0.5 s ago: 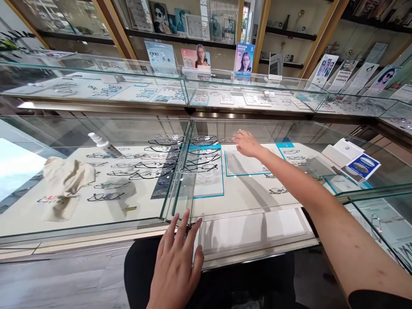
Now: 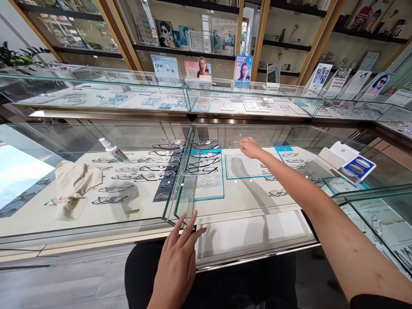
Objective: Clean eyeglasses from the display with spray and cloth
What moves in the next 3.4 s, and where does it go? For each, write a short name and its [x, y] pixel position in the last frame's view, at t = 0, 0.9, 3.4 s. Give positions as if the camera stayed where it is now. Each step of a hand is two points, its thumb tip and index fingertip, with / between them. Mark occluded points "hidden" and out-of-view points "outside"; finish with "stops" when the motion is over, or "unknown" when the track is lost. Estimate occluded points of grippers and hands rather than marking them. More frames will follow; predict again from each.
light thin-rimmed eyeglasses: [241, 142] [235, 193] [273, 177]
left hand: [187, 247]/[204, 229] [202, 247]/[202, 218] [200, 247]/[204, 223]
right hand: [241, 148]/[238, 148] [237, 211]/[235, 194] [228, 178]/[233, 184]

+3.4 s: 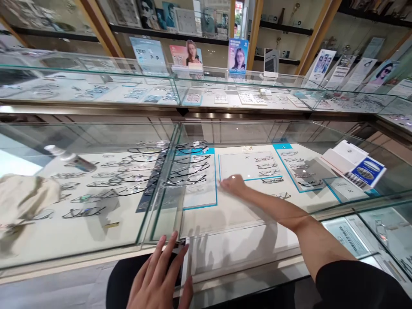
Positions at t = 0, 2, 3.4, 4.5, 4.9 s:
dark thin-framed eyeglasses: [191, 147] [195, 249] [230, 164] stops
left hand: [185, 277]/[190, 247] [182, 268]/[185, 230] [197, 256]/[188, 218] stops
right hand: [223, 182]/[228, 189] [216, 228]/[221, 224] [236, 167]/[230, 165] [236, 167]/[231, 164] [236, 168]/[231, 168]

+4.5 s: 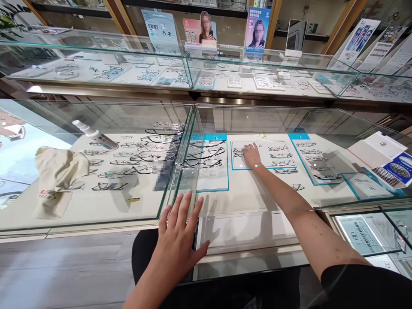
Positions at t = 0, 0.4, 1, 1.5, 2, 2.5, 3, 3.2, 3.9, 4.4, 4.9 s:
black-framed eyeglasses: [207, 144] [207, 144] [207, 144] [207, 144] [206, 144] [224, 284] [240, 182] [243, 168] stops
right hand: [247, 155]/[243, 152] [247, 156]/[242, 156] [215, 197]/[214, 200] [226, 209]/[233, 216] [210, 141]/[213, 148] [250, 303]/[237, 272] [241, 193]/[239, 180] [243, 178]/[243, 169] [244, 173]/[245, 164] [227, 221]/[227, 225] [202, 161]/[204, 160]

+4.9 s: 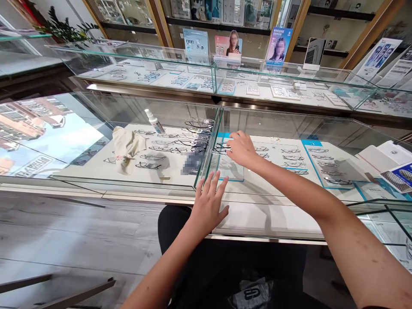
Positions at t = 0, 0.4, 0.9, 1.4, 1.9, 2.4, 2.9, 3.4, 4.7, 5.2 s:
bunch of black-framed eyeglasses: [227, 148] [227, 146] [232, 145] [256, 211] [257, 182] [257, 170] [257, 173] [258, 175] [260, 176] hidden
left hand: [228, 204]/[227, 178] [228, 204]/[228, 178] [227, 203]/[228, 178] [226, 202]/[227, 178] [227, 202]/[226, 177] [228, 202]/[226, 178] [226, 201]/[226, 178] [225, 201]/[226, 178] [227, 207]/[221, 182] [234, 213]/[223, 184]
right hand: [228, 149]/[228, 149] [233, 149]/[232, 151] [239, 148]/[235, 151] [271, 206]/[260, 210] unknown

